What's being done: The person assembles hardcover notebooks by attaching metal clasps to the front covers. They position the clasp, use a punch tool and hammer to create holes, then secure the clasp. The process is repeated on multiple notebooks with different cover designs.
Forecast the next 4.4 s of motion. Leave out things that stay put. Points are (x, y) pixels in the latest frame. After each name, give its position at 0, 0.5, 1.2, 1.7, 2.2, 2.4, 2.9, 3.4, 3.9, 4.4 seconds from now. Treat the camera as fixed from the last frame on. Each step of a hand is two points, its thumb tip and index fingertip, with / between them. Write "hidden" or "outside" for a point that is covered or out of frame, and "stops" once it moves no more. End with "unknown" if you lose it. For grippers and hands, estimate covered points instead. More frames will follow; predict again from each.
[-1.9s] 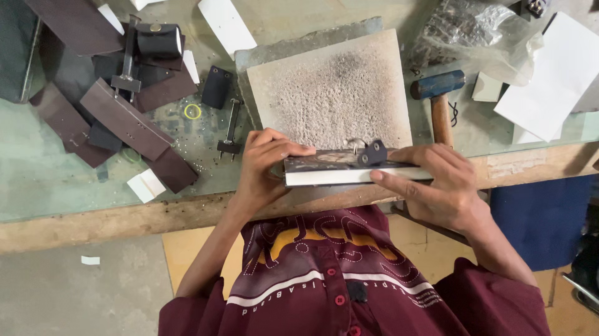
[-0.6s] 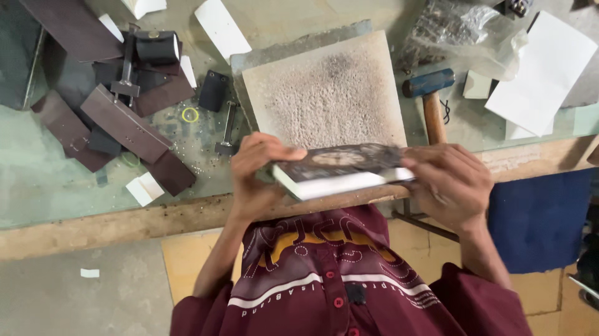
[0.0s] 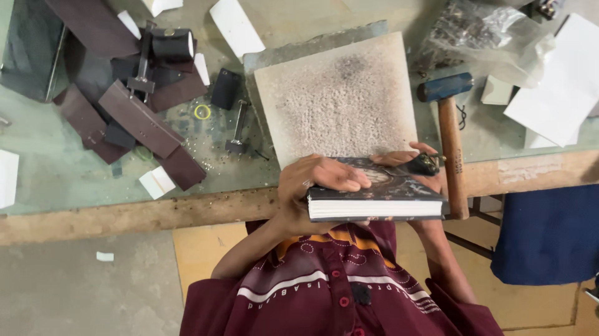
black clock-print hardcover notebook with clasp: (373, 191) (367, 192) (357, 176) (355, 174) (366, 190) (369, 190) (373, 193) (366, 193) (353, 181) (351, 180)
left hand: (366, 216)/(352, 186) (359, 221)/(345, 192) (302, 177)/(295, 160) (298, 171)/(297, 159) (348, 226)/(336, 198) (353, 221)/(343, 190) (353, 223)/(350, 204) (360, 221)/(346, 196) (306, 177)/(296, 162) (295, 173)/(300, 158)
right hand: (374, 185)/(376, 161) (383, 173)/(370, 159) (428, 181)/(430, 170) (420, 189)/(422, 171) (381, 185)/(383, 162) (379, 172)/(373, 155) (372, 177)/(368, 158) (370, 182)/(368, 157) (416, 196)/(426, 183) (414, 200)/(418, 184)

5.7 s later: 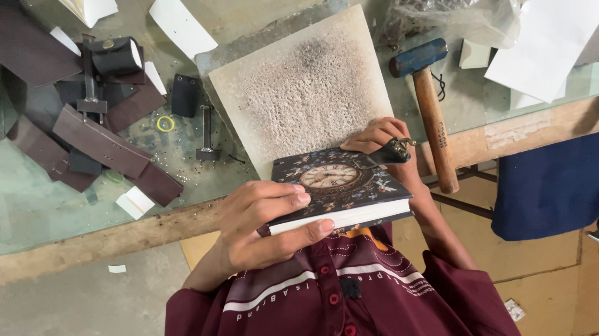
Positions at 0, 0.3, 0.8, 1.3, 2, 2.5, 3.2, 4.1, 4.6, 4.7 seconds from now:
black clock-print hardcover notebook with clasp: (337, 185) (337, 185) (314, 190) (326, 169) (339, 183) (340, 185) (328, 168) (302, 138) stops
left hand: (327, 231)/(329, 228) (327, 228)/(331, 223) (279, 212)/(257, 190) (256, 176)/(275, 153) (336, 224)/(302, 193) (327, 221)/(299, 192) (269, 167)/(265, 152) (275, 108)/(267, 74) (323, 158)/(333, 145) (319, 157)/(335, 141)
right hand: (354, 160)/(345, 144) (354, 165)/(344, 146) (380, 167)/(375, 150) (400, 180)/(391, 160) (353, 150)/(348, 138) (358, 167)/(353, 147) (401, 184)/(400, 166) (346, 184)/(366, 186) (365, 157)/(374, 124) (364, 150)/(369, 118)

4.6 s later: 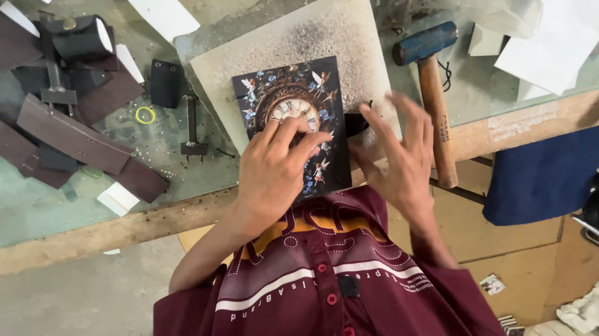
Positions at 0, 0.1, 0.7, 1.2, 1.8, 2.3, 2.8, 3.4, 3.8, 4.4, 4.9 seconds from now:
thin white pen refill with yellow band: hidden hidden hidden hidden hidden hidden (455, 154) (360, 166) (358, 173) (455, 156) (385, 184)
left hand: (313, 150)/(324, 136) (308, 149)/(325, 132) (307, 148)/(322, 118) (314, 150)/(326, 122) (318, 144)/(315, 138) (318, 144)/(316, 137) (317, 147)/(317, 138) (318, 146)/(316, 137) (322, 154)/(316, 148) (327, 153)/(317, 146) (322, 150)/(312, 149)
right hand: (358, 147)/(369, 113) (358, 140)/(363, 106) (348, 164)/(356, 132) (332, 168)/(327, 145) (391, 156)/(406, 142) (413, 149)/(420, 135) (440, 153)/(446, 143) (336, 155)/(341, 124) (334, 151)/(339, 127) (424, 146)/(397, 133) (384, 156)/(371, 145)

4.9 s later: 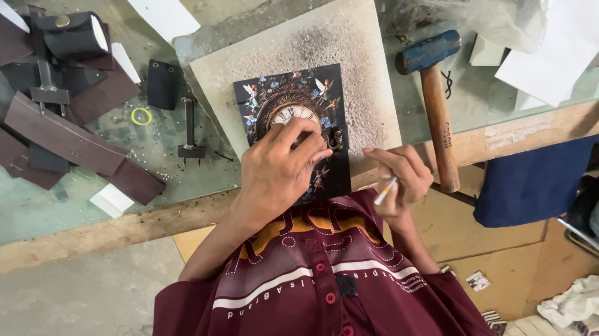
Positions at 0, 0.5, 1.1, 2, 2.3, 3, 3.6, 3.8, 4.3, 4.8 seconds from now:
thin white pen refill with yellow band: (388, 188) (413, 172) (350, 194) (348, 193) (362, 182) (446, 147) (391, 148) (383, 151) (390, 154) (381, 154)
left hand: (328, 151)/(318, 150) (328, 152)/(319, 150) (326, 156)/(319, 150) (326, 157)/(320, 154) (326, 157)/(321, 152) (325, 158)/(318, 156) (313, 162)/(317, 155) stops
right hand: (389, 159)/(376, 148) (401, 148)/(387, 138) (344, 160)/(342, 146) (345, 165)/(343, 146) (358, 177)/(359, 142) (435, 144)/(439, 134) (368, 138)/(386, 136) (361, 139)/(378, 139) (366, 139)/(385, 140) (360, 141)/(379, 144)

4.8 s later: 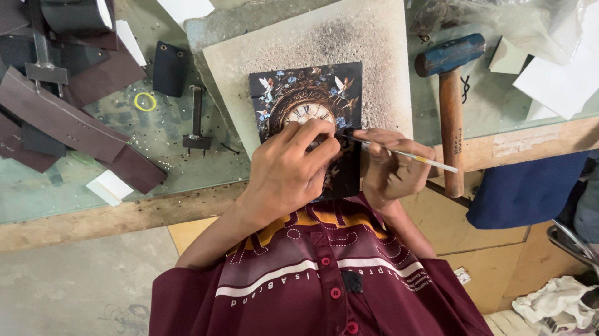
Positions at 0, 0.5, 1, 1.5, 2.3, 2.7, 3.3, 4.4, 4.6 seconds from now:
black clock-print hardcover notebook with clasp: (307, 132) (307, 132) (306, 132) (305, 137) (311, 154) (114, 34) outside outside outside
two-pronged metal punch tool: (197, 119) (197, 119) (197, 119) (197, 119) (197, 119) hidden hidden outside outside
thin white pen refill with yellow band: (399, 152) (395, 152) (395, 153) (447, 142) hidden hidden hidden hidden hidden
left hand: (326, 159)/(332, 153) (324, 160)/(332, 151) (323, 161)/(333, 151) (332, 157)/(333, 150) (284, 209)/(255, 177) (172, 156)/(173, 140) (194, 62)/outside outside (286, 1)/outside
right hand: (377, 137)/(398, 141) (375, 137)/(395, 141) (374, 136)/(394, 139) (426, 134)/(437, 129) (446, 106)/(459, 96) (473, 110)/(482, 107) (388, 95)/(407, 68) (369, 79)/(368, 65) (369, 79)/(368, 65)

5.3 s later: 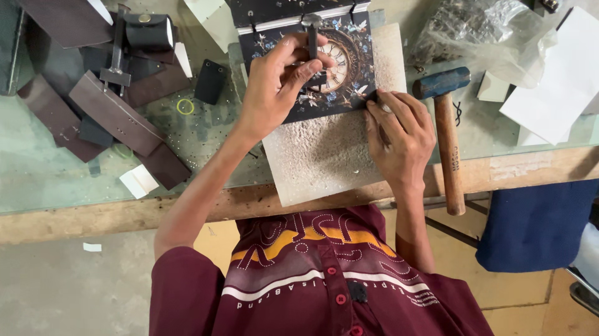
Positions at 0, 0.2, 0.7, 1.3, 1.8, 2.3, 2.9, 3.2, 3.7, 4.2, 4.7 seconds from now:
two-pronged metal punch tool: (313, 51) (315, 55) (316, 56) (316, 56) (315, 66) (328, 67) (325, 74) (326, 75) (329, 79) (333, 78) (320, 100)
blue-headed hammer with wooden handle: (445, 109) (445, 109) (445, 109) (445, 109) (445, 109) (464, 111) (430, 124) (386, 97) (379, 79) (416, 109) (448, 102)
left hand: (322, 66)/(325, 43) (323, 69)/(327, 48) (323, 71)/(325, 51) (323, 71)/(323, 53) (319, 78)/(317, 71) (322, 84)/(320, 67) (319, 89)/(319, 74) (324, 85)/(328, 70) (327, 93)/(326, 78) (325, 99)/(327, 79) (316, 91)/(323, 86)
right hand: (372, 114)/(371, 102) (372, 114)/(372, 102) (372, 114)/(372, 102) (374, 114)/(373, 103) (444, 123)/(470, 112) (468, 138)/(449, 132) (438, 172)/(421, 149) (409, 145)/(395, 141) (407, 128)/(400, 131) (432, 151)/(424, 155) (443, 128)/(468, 113)

